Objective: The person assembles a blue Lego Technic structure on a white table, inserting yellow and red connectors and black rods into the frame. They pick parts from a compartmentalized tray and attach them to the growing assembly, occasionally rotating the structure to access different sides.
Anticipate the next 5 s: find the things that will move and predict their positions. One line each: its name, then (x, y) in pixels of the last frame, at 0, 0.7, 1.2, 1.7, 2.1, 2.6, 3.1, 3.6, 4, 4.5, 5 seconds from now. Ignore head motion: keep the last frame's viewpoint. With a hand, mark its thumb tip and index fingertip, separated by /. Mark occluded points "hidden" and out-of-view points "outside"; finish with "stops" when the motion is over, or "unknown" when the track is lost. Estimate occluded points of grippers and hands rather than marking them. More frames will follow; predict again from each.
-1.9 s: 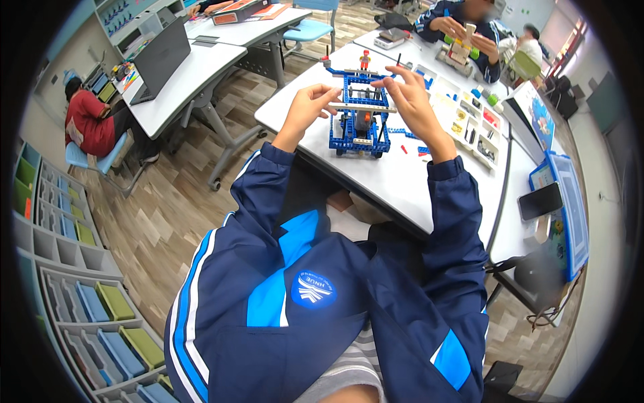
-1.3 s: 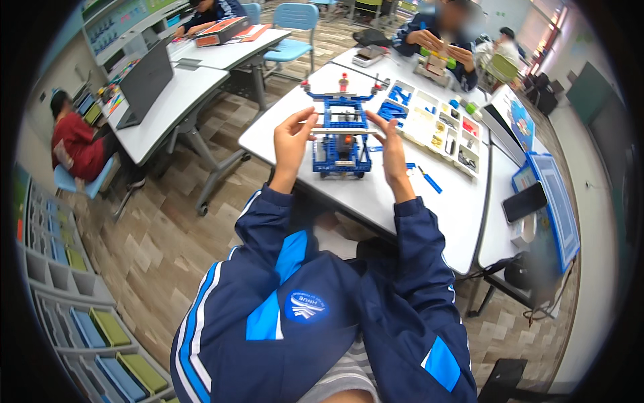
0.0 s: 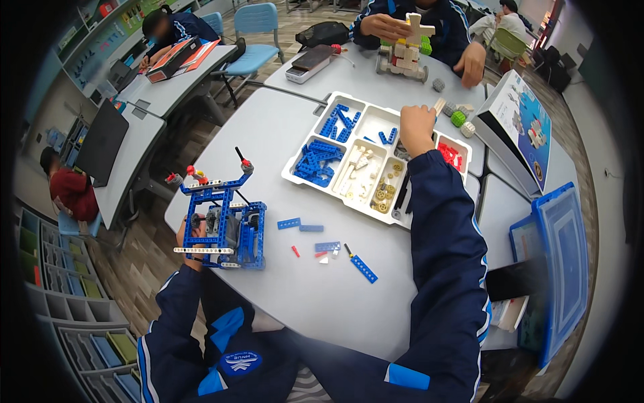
blue Lego Technic structure: (223, 224) (243, 214) (241, 205) (240, 204) (238, 207) (223, 225) stops
small yellow connector: hidden hidden hidden hidden hidden hidden (237, 291) (226, 286) (183, 235) (188, 235) (189, 236)
small yellow connector: hidden hidden hidden hidden hidden hidden hidden (248, 284) (253, 213) stops
left hand: (201, 219)/(200, 217) (210, 218)/(207, 210) (207, 216)/(202, 206) (205, 217)/(202, 206) (204, 218)/(202, 208) (228, 300)/(229, 293) (235, 296)/(234, 288) (223, 285)/(220, 278) (182, 237)/(183, 230) (188, 237)/(188, 231) (188, 238)/(189, 231)
right hand: (408, 121)/(407, 120) (417, 122)/(417, 117) (465, 286)/(465, 281) (492, 288)/(492, 285) (495, 290)/(495, 285) (239, 307)/(235, 299) (240, 301)/(241, 290) (250, 287)/(247, 279) (256, 213)/(260, 206) (257, 214)/(260, 206) (256, 219)/(258, 208)

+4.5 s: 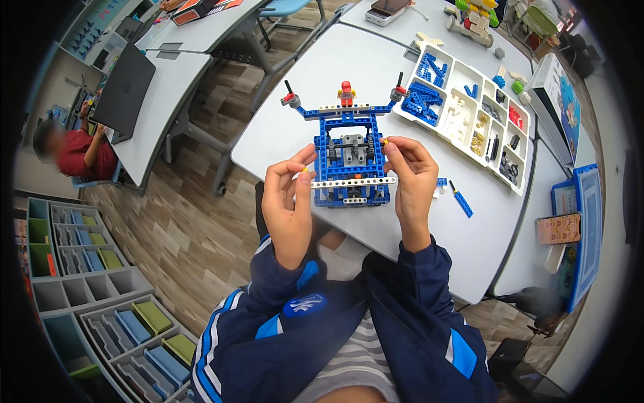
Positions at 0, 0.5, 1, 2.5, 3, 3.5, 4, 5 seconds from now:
small yellow connector: (305, 169) (306, 171) (310, 170) (302, 158) (320, 149) stops
left hand: (305, 172)/(304, 164) (305, 172)/(305, 164) (310, 174)/(307, 169) (302, 161)/(301, 157) (319, 154)/(318, 146) stops

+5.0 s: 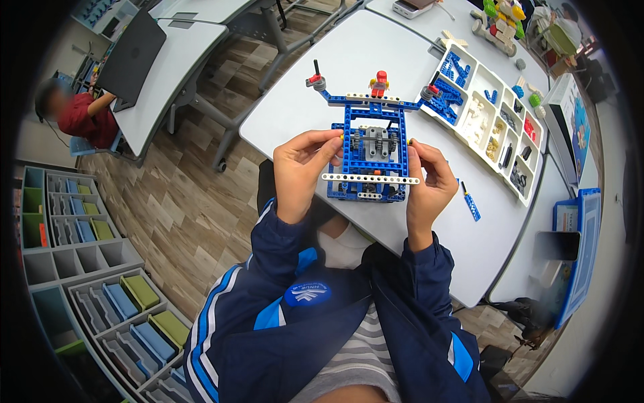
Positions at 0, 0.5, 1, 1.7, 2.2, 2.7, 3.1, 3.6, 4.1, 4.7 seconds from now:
blue Lego Technic structure: (372, 150) (374, 152) (372, 152) (373, 153) (374, 152) (373, 150) (371, 143) (374, 138) (370, 133) (373, 112)
left hand: (339, 141)/(341, 129) (339, 144)/(341, 132) (335, 142)/(338, 132) (334, 144)/(337, 136) (351, 137)/(355, 121) (374, 150)/(375, 131) (365, 139)/(367, 130) (385, 131)/(386, 124) (314, 141)/(314, 132) (336, 144)/(330, 137)
right hand: (407, 151)/(412, 142) (407, 152)/(410, 142) (410, 147)/(409, 143) (410, 149)/(411, 143) (416, 147)/(411, 137) (412, 146)/(407, 137) (413, 136)/(405, 130) (415, 130)/(406, 125) (411, 155)/(403, 148) (391, 165)/(399, 145)

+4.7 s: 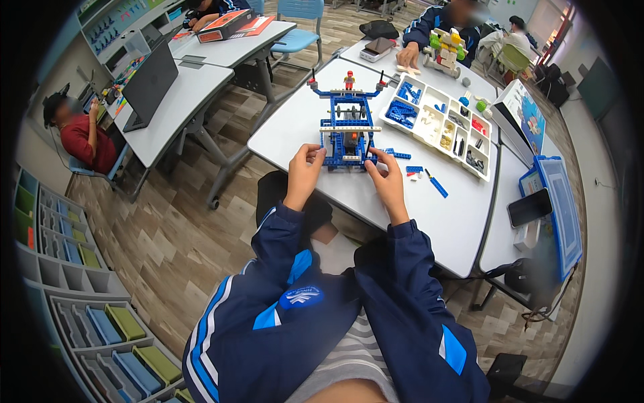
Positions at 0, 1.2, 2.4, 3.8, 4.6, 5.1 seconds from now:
blue Lego Technic structure: (349, 126) (348, 122) (347, 106) (348, 142) (336, 89) (340, 135)
left hand: (323, 151)/(318, 148) (309, 147)/(307, 142) (288, 165)/(290, 158) (290, 168)/(294, 163) (293, 92)/(302, 91) (296, 112)/(299, 112)
right hand: (367, 165)/(371, 150) (367, 160)/(367, 152) (367, 139)/(367, 130) (374, 179)/(376, 154) (358, 131)/(360, 108) (364, 180)/(367, 170)

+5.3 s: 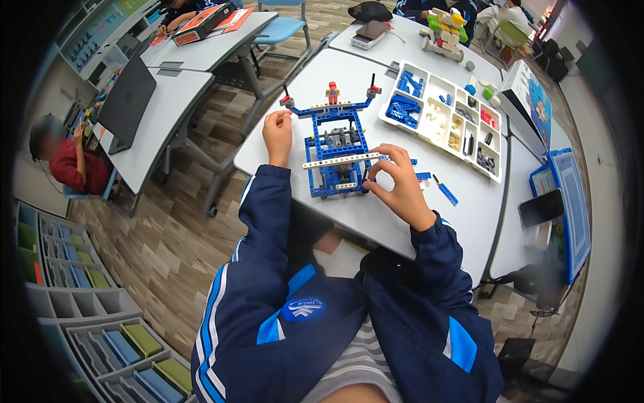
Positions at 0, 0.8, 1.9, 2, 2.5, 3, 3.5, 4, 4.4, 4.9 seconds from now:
blue Lego Technic structure: (338, 148) (338, 141) (343, 155) (342, 152) (306, 158) (334, 159) (339, 168) (339, 168) (339, 168) (348, 172)
left hand: (285, 114)/(289, 114) (308, 119)/(313, 116) (317, 198)/(311, 183) (319, 202)/(315, 186) (276, 177)/(276, 164) (284, 186)/(287, 174) (290, 191)/(289, 178) (291, 195)/(284, 179) (306, 191)/(301, 170) (282, 181)/(284, 169)
right hand: (368, 185)/(375, 179) (361, 176)/(368, 146) (378, 162)/(381, 141) (382, 160)/(385, 140) (397, 156)/(386, 154) (383, 168)/(372, 164) (388, 165)/(382, 160) (386, 170)/(380, 159) (392, 163)/(390, 153) (388, 175)/(387, 158)

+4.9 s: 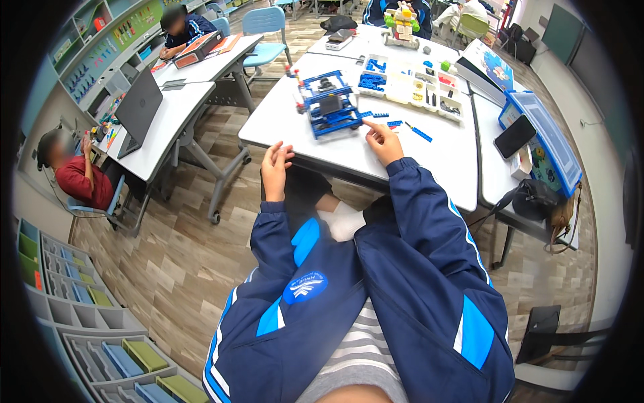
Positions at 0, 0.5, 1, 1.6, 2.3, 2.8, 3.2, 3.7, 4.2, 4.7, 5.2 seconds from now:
blue Lego Technic structure: (329, 104) (279, 113) (346, 98) (296, 108) (294, 104) (308, 96) (295, 104) (287, 115) (293, 113) (299, 111) (293, 109)
small yellow connector: hidden hidden hidden hidden hidden (301, 104) (289, 111) (275, 130) (280, 132) (288, 130) (275, 125)
long blue Lego plate: (422, 134) (422, 134) (422, 134) (418, 133) (414, 131) (393, 121) (398, 122) (400, 119) (397, 121) (398, 121) (389, 117)
short blue Lego plate: (394, 123) (394, 123) (394, 123) (394, 123) (394, 123) (388, 127) (392, 123) (392, 121) (389, 123) (389, 125) (381, 119)
left hand: (280, 147)/(281, 141) (261, 145)/(265, 137) (292, 146)/(293, 137) (305, 151)/(269, 136) (288, 140)/(260, 132) (315, 127)/(284, 112) (293, 134)/(264, 119) (290, 152)/(262, 142) (299, 150)/(268, 142) (306, 150)/(263, 138) (295, 145)/(257, 128)
right hand: (369, 136)/(365, 122) (369, 138)/(365, 134) (371, 136)/(374, 116) (393, 135)/(405, 120) (417, 136)/(418, 132) (392, 129)/(389, 125) (396, 132)/(394, 126) (399, 129)/(397, 123) (396, 129)/(393, 124) (396, 134)/(394, 125) (386, 128)/(381, 118)

